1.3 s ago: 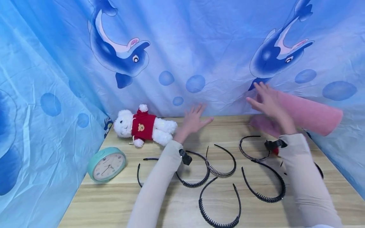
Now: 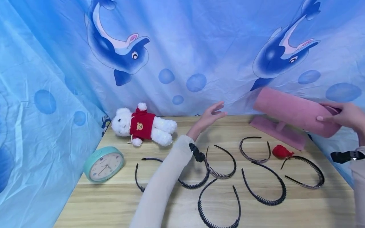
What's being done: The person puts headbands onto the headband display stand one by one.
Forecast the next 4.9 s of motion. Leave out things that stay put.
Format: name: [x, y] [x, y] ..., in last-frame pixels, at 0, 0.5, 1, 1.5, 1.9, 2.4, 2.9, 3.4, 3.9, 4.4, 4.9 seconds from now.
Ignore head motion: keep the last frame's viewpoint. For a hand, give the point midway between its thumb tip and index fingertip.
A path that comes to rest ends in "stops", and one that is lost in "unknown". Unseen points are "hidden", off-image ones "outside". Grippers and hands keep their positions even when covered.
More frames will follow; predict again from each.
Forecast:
pink velvet headband display stand: [295, 114] [291, 111] [279, 108] [266, 107] [255, 107] [240, 106] [225, 106] [214, 107] [208, 108] [204, 107] [204, 107]
left hand: [223, 107] [231, 107] [235, 105] [231, 102] [221, 99] [209, 97] [198, 99] [187, 101] [180, 102] [176, 102] [176, 102]
right hand: [319, 107] [314, 104] [302, 104] [286, 102] [273, 102] [255, 100] [240, 100] [229, 100] [223, 100] [219, 99] [219, 98]

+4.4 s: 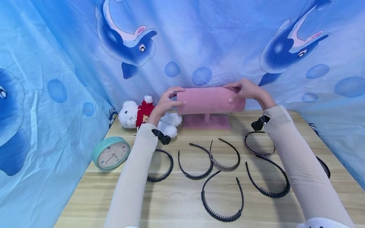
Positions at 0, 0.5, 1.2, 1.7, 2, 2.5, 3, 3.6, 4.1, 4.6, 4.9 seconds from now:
black toothed headband with pale beads: [255, 153] [255, 153] [255, 153] [255, 153] [255, 153] [255, 153] [252, 151] [248, 145] [253, 135] [263, 120] [263, 113]
right hand: [225, 93] [225, 93] [239, 99] [251, 125] [251, 135] [248, 146] [245, 147] [245, 145] [250, 134] [259, 116] [262, 108]

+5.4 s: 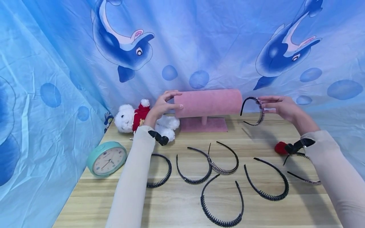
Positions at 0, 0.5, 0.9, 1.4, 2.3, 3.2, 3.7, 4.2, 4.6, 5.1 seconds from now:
black toothed headband with pale beads: [261, 108] [257, 103] [251, 101] [244, 100] [242, 101] [239, 101] [238, 100] [236, 101] [234, 101] [227, 101]
right hand: [259, 102] [254, 95] [248, 92] [241, 90] [239, 90] [239, 90] [238, 93] [234, 98] [232, 97] [224, 96]

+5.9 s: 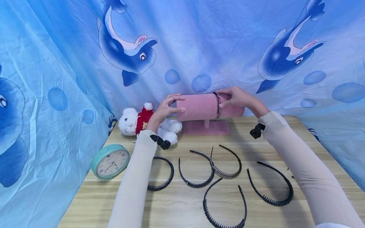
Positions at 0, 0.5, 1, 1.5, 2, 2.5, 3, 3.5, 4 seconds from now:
black toothed headband with pale beads: [218, 104] [212, 105] [204, 105] [195, 106] [189, 106] stops
right hand: [216, 99] [209, 99] [202, 99] [191, 99] [186, 100] [192, 111] [215, 145] [235, 160] [237, 165]

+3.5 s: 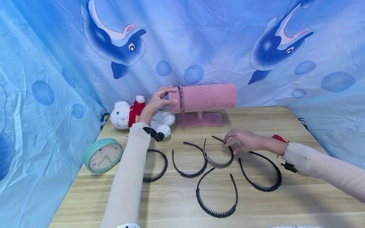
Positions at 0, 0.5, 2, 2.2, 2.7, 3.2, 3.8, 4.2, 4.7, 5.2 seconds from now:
black toothed headband with pink beads: [218, 165] [218, 165] [212, 150] [212, 144] [214, 128] [230, 109] [251, 98] [257, 91] [249, 88] [242, 91]
right hand: [227, 151] [229, 156] [221, 149] [220, 143] [221, 128] [237, 111] [258, 100] [261, 94] [249, 92] [240, 91]

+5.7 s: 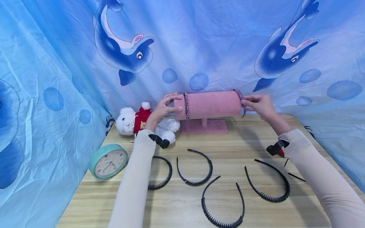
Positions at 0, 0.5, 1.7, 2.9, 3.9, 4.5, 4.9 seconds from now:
black toothed headband with pink beads: [242, 99] [241, 100] [240, 102] [238, 102] [233, 102] [226, 103] [221, 102]
right hand: [241, 99] [241, 100] [238, 96] [234, 99] [229, 99] [223, 99] [217, 99]

